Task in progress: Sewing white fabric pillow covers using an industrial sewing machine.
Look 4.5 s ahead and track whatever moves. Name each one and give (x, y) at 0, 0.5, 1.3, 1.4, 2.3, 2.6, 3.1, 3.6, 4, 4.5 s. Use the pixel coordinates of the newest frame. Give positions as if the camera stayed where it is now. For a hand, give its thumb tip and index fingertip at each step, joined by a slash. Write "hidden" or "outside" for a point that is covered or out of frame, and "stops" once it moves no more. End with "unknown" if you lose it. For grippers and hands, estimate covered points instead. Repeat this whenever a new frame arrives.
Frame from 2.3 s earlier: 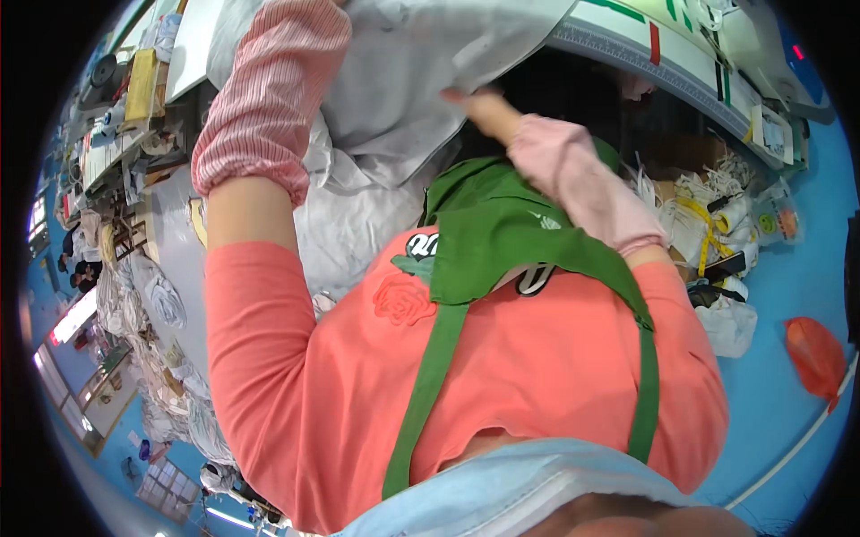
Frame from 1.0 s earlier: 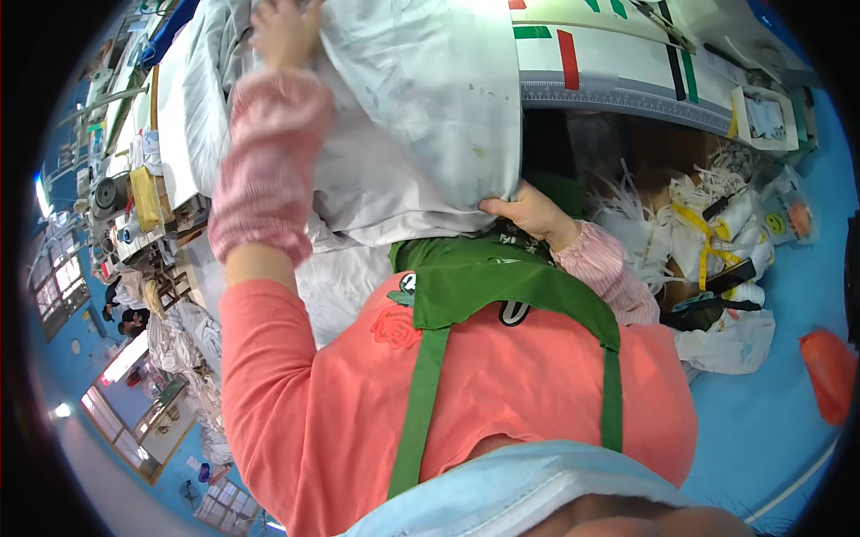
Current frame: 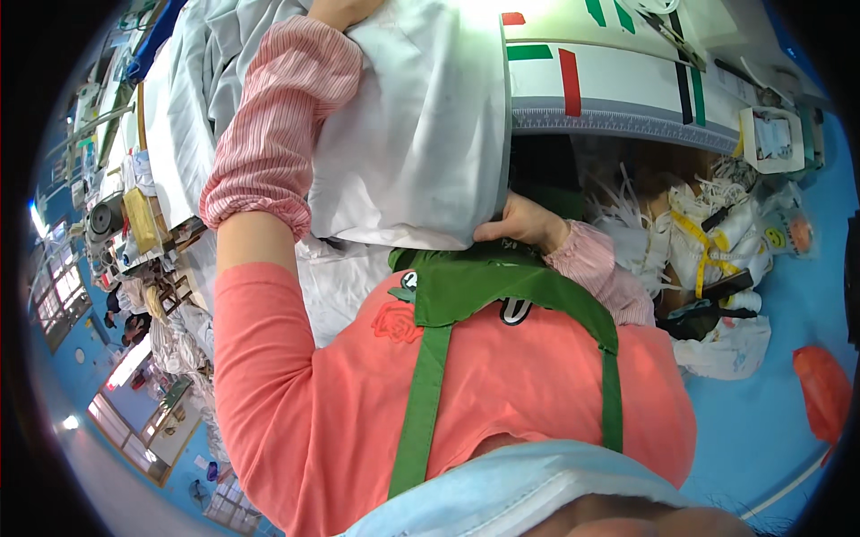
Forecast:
white fabric cover: (390, 134) (387, 123) (352, 147) (353, 149) (349, 127) (375, 110) (378, 82) (374, 100) (331, 157) (394, 221)
left hand: outside outside (459, 235)/(464, 231) (458, 232)/(464, 226) (428, 84)/(417, 39) (405, 30)/outside outside outside (345, 108)/(328, 60) (268, 44)/(274, 34)
right hand: (475, 240)/(450, 203) (480, 241)/(455, 216) (473, 247)/(459, 247) (474, 246)/(462, 247) (515, 183)/(508, 177) (517, 139)/(507, 129) (507, 57)/(496, 48) (483, 12)/(474, 6) (329, 294)/(320, 286) (513, 319)/(500, 309)

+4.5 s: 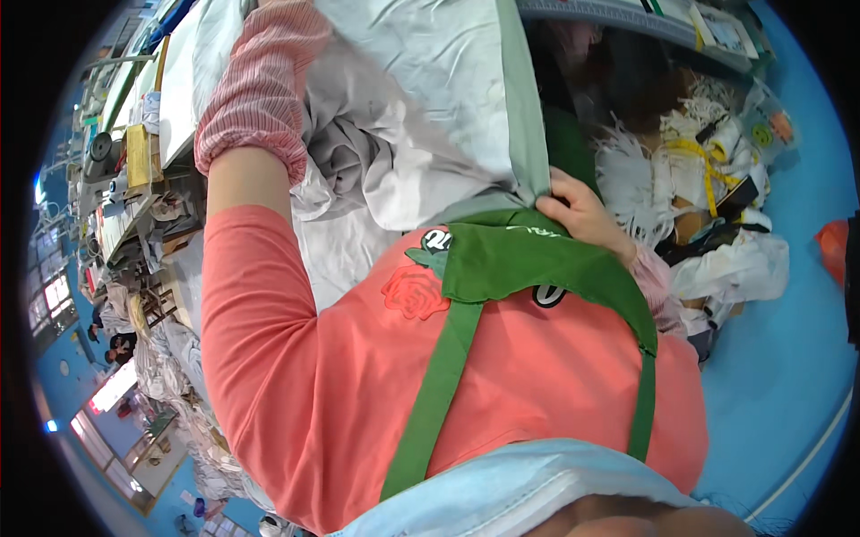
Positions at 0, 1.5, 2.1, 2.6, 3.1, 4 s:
white fabric cover: (403, 114) (401, 93) (398, 65) (395, 61) (399, 45) (407, 21)
left hand: outside (500, 200)/(509, 193) (526, 214)/(537, 204) (516, 216)/(523, 205) (368, 17)/outside outside
right hand: (540, 201)/(524, 195) (542, 199)/(543, 197) (524, 149)/(515, 149) (532, 148)/(521, 138) (539, 142)/(535, 133) (521, 51)/(510, 32)

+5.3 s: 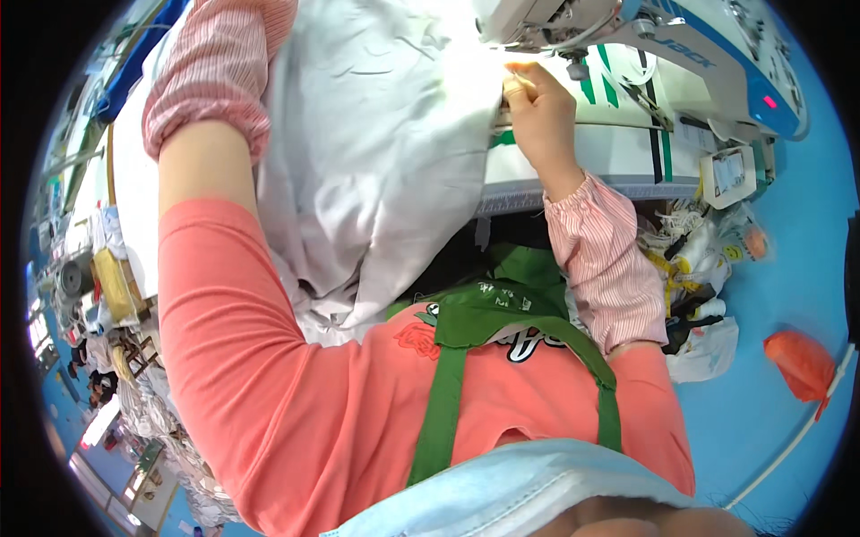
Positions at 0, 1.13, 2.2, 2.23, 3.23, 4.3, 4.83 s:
white fabric cover: (370, 148) (340, 237) (445, 478) (448, 481) (384, 298) (377, 205) (371, 191)
left hand: outside outside (495, 476)/(527, 473) (496, 478)/(521, 477) (335, 211)/(301, 184) (279, 82)/(254, 64) (273, 21)/(258, 8)
right hand: (505, 86)/(504, 72) (506, 378)/(495, 323) (524, 481)/(510, 489) (527, 484)/(514, 491) (521, 356)/(513, 354) (517, 264)/(509, 262) (512, 204)/(505, 200)

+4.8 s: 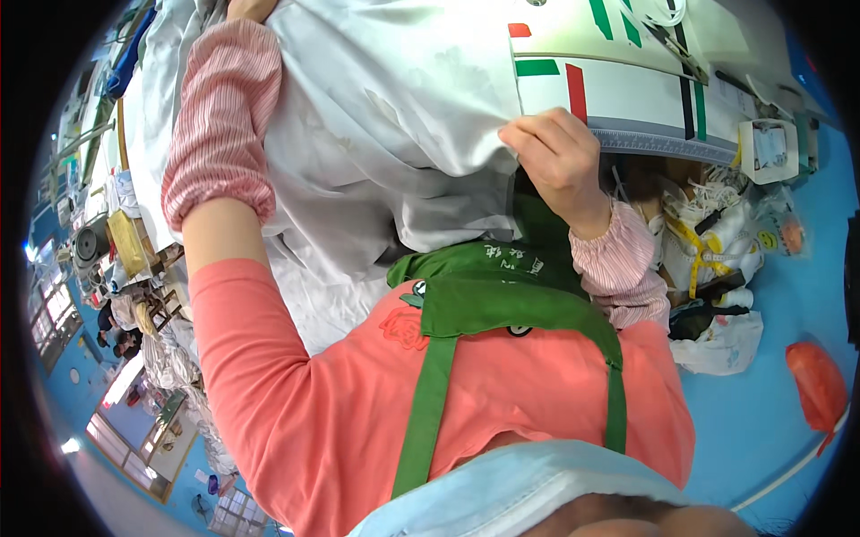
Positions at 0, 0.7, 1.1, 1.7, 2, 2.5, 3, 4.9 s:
white fabric cover: (376, 121) (375, 127) (361, 100) (382, 205) (392, 289) (396, 358) (409, 343) (378, 110)
left hand: outside (294, 7)/outside outside (333, 117)/(323, 88) (487, 307)/(499, 283) (482, 304)/(497, 304) (504, 310)/(516, 311) (350, 72)/(330, 9)
right hand: (521, 139)/(511, 132) (504, 24)/(491, 22) (538, 117)/(537, 103) (496, 270)/(487, 267) (499, 291)/(483, 288) (503, 300)/(481, 299) (496, 315)/(492, 308) (530, 209)/(512, 198)

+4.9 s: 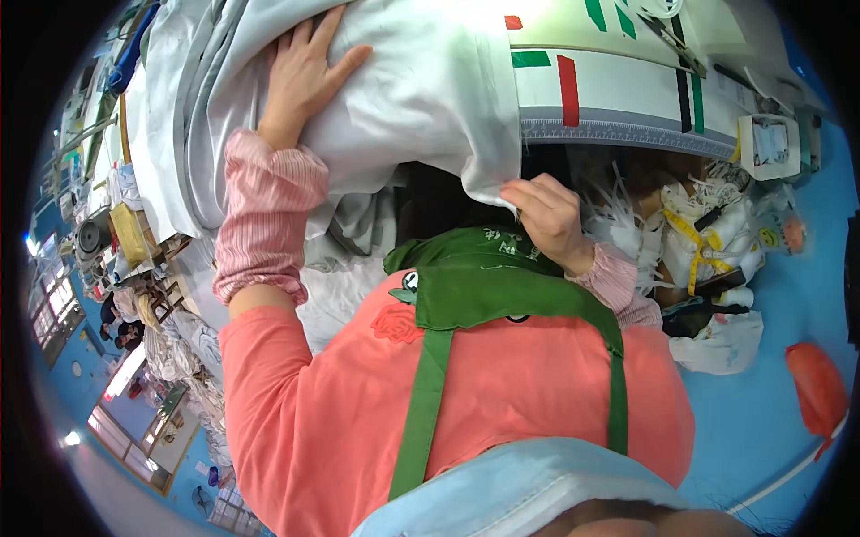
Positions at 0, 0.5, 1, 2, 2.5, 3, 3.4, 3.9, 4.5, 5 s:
white fabric cover: (370, 101) (370, 85) (344, 37) (241, 92) (241, 81) (196, 163) (196, 163) (196, 163) (227, 93) (236, 72)
white ribbon: (657, 9) (657, 9) (657, 9) (657, 9) outside outside outside outside outside outside
left hand: (346, 63)/(328, 2) outside outside (445, 35)/(465, 18) (441, 31)/(455, 16) (522, 21)/(517, 12) outside outside (433, 10)/(434, 7) (436, 10)/(437, 7)
right hand: (526, 202)/(508, 190) (527, 145)/(506, 128) (507, 56)/(492, 44) (507, 36)/(489, 19) outside outside outside (544, 1)/outside (527, 9)/outside (554, 7)/outside

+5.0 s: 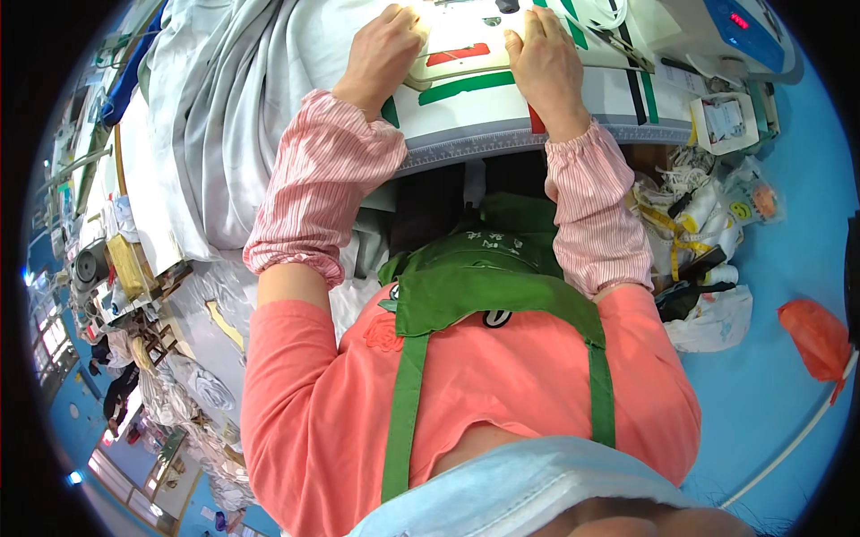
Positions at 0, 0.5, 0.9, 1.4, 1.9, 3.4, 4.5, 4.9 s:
white fabric cover: (262, 94) (246, 102) (242, 102) (236, 101) (246, 93) (281, 187) (326, 179) (273, 203)
white ribbon: (468, 27) (464, 26) (456, 16) (453, 16) (451, 27) (594, 14) stops
left hand: (411, 44)/(412, 41) (410, 42)/(412, 39) (407, 38)/(407, 36) (410, 42)/(412, 38) (414, 38)/(418, 32) (401, 33)/(408, 28) outside (242, 129)/(225, 132)
right hand: (513, 31)/(534, 9) (512, 34)/(537, 7) (496, 12)/outside (498, 10)/outside (475, 35)/(476, 28) (336, 118)/(321, 100) (453, 61)/(463, 53) (288, 197)/(276, 178)

